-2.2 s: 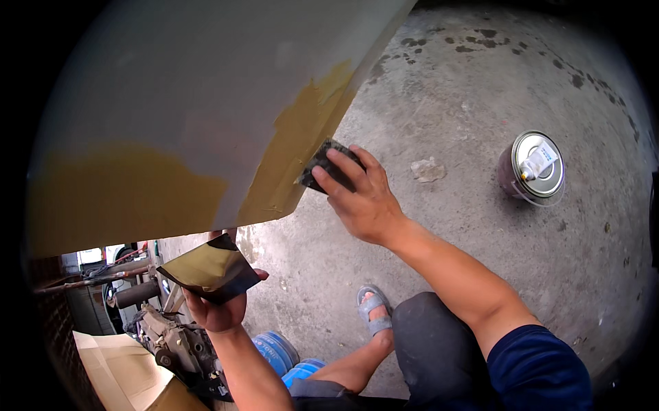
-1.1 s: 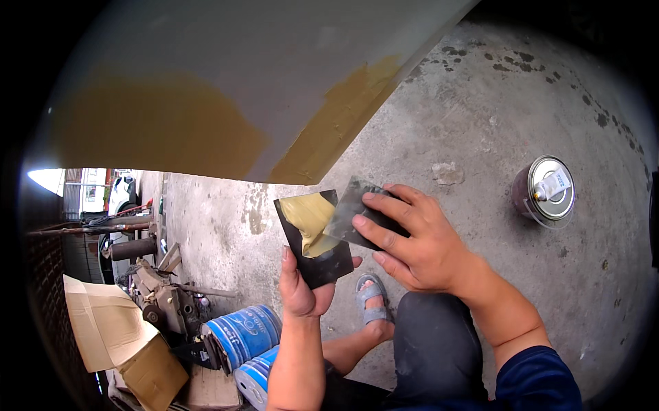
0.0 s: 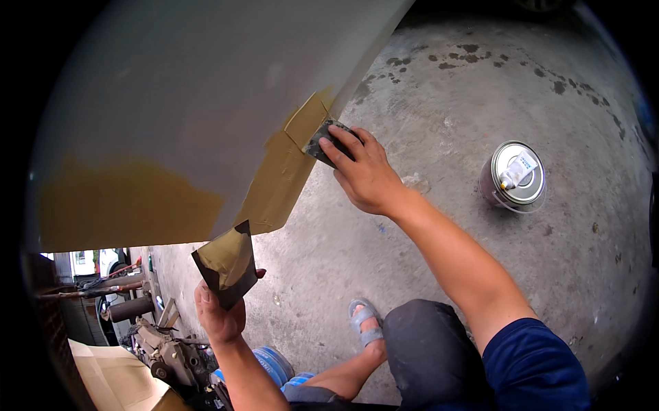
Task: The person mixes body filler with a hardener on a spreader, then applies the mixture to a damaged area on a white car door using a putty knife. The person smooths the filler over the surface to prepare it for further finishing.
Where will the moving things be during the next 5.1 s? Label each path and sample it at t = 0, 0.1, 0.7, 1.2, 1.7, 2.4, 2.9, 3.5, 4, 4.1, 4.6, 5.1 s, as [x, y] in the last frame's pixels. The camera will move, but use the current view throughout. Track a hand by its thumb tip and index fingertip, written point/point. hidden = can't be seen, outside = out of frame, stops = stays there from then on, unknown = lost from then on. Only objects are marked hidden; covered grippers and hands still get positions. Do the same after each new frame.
large dark metal filler mixing plate: [227, 265] [225, 267] [225, 266] [222, 265] [222, 264] [219, 269] [221, 311] [272, 310] [248, 317] [253, 317] [301, 317] [302, 286]
small dark speckled putty spreader: [331, 143] [335, 138] [332, 103] [331, 118] [327, 170] [299, 204] [309, 227] [317, 304] [359, 322] [357, 326] [333, 330] [383, 216]
left hand: [199, 291]/[221, 260] [199, 293]/[220, 261] [198, 296]/[211, 252] [194, 295]/[207, 251] [194, 295]/[206, 250] [193, 294]/[203, 247] [203, 328]/[216, 291] [282, 339]/[266, 300] [286, 357]/[236, 318] [295, 364]/[245, 323] [294, 338]/[288, 310] [288, 313]/[287, 272]
right hand: [338, 167]/[322, 138] [343, 166]/[327, 137] [340, 138]/[329, 104] [338, 151]/[327, 118] [326, 198]/[316, 168] [308, 230]/[291, 207] [321, 253]/[302, 232] [344, 333]/[314, 318] [386, 323]/[367, 294] [371, 329]/[356, 298] [382, 355]/[336, 302] [406, 266]/[378, 230]

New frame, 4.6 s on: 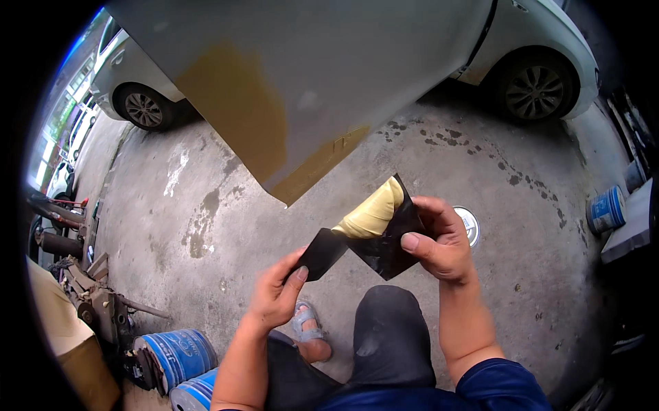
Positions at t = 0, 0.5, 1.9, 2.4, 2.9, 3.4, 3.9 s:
large dark metal filler mixing plate: [319, 255] [327, 233] [273, 229] [228, 252] [230, 253] stops
small dark speckled putty spreader: [383, 228] [390, 204] [360, 235] [299, 190] [298, 198] [320, 174] [341, 149]
left hand: [306, 272]/[311, 247] [310, 250]/[317, 223] [272, 262]/[264, 234] [223, 271]/[216, 240] stops
right hand: [401, 247]/[395, 209] [394, 234]/[386, 210] [357, 257]/[358, 236] [297, 214]/[292, 191] [297, 219]/[292, 197] [314, 198]/[313, 174] [333, 174]/[336, 151]

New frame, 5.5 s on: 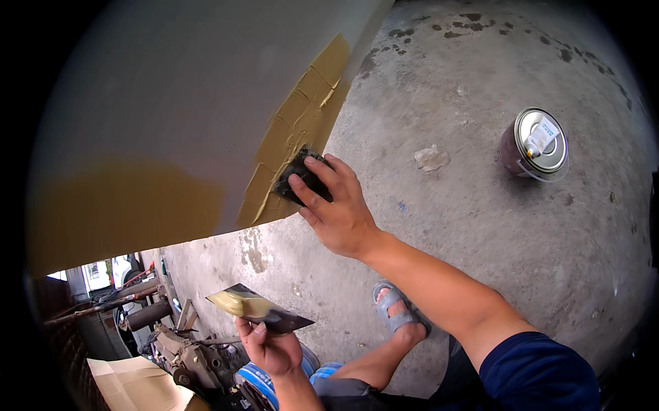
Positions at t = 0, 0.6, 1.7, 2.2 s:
small dark speckled putty spreader: [304, 178] [310, 212] [302, 207] [305, 226]
right hand: [307, 211]/[292, 183] [315, 244]/[301, 218] [305, 240]/[290, 213] [312, 251]/[298, 226]

